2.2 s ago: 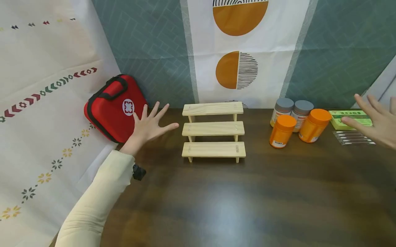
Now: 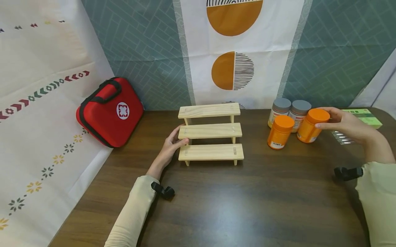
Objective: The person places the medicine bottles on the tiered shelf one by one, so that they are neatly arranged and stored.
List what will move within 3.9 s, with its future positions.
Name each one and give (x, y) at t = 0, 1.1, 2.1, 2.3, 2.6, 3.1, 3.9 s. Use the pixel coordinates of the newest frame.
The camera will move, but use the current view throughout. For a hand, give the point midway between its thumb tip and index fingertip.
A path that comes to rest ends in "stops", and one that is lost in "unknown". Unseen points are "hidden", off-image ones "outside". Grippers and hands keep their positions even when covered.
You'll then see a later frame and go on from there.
orange medicine bottle: (313, 126) (313, 126) (316, 121) (317, 119) (320, 114) (321, 99) (268, 95)
right hand: (313, 118) (313, 117) (318, 112) (319, 111) (323, 104) (325, 89) (270, 85)

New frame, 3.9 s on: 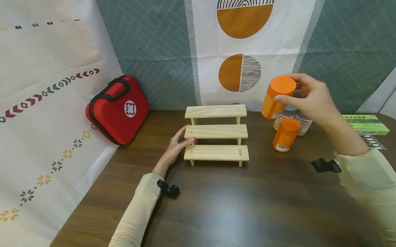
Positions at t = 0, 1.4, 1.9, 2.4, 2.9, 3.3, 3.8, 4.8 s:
orange medicine bottle: (277, 97) (205, 94) (198, 97) stops
right hand: (279, 88) (202, 85) (194, 86) (191, 86) (193, 88) (203, 90) (214, 93) (249, 103)

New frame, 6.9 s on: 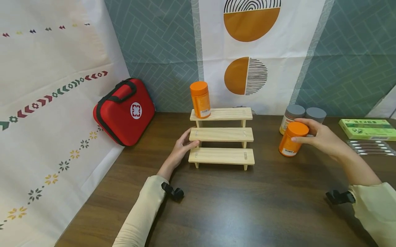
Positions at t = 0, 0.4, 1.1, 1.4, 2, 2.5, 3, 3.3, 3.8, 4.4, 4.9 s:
orange medicine bottle: (293, 139) (294, 139) (293, 136) (290, 133) (277, 124) (266, 104) (251, 100) (246, 100) (241, 100) (233, 99) (234, 98)
right hand: (292, 128) (292, 129) (292, 127) (290, 123) (277, 114) (265, 92) (248, 87) (243, 87) (238, 87) (229, 86) (230, 85)

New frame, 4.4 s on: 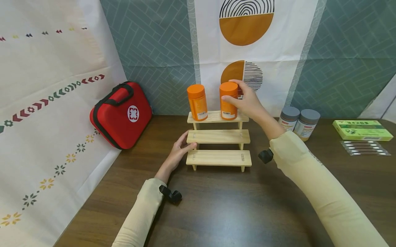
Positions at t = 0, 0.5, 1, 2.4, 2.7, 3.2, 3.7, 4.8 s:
right hand: (225, 88) (226, 88) (227, 88) (250, 110) (256, 113) (274, 103) (302, 96) (305, 106)

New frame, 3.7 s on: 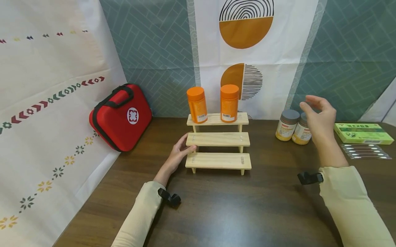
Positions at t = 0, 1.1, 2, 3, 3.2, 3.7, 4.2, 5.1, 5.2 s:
gray-capped medicine bottle: (302, 130) (302, 130) (306, 128) (307, 127) (309, 126) (313, 123) (314, 119) (316, 114) (317, 113)
right hand: (302, 98) (305, 108) (304, 112) (305, 113) (307, 112) (311, 108) (313, 104) (314, 100) (315, 99)

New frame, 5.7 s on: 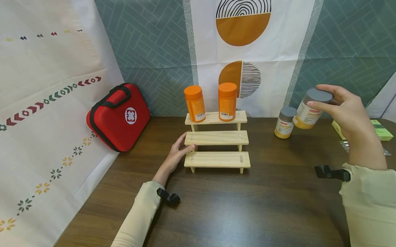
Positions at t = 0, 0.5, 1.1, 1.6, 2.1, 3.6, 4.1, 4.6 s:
gray-capped medicine bottle: (312, 108) (296, 113) (277, 118) (262, 122) (252, 123) (203, 128) (198, 127) (196, 128)
right hand: (310, 93) (294, 97) (273, 103) (258, 108) (248, 108) (198, 118) (191, 116) (190, 117)

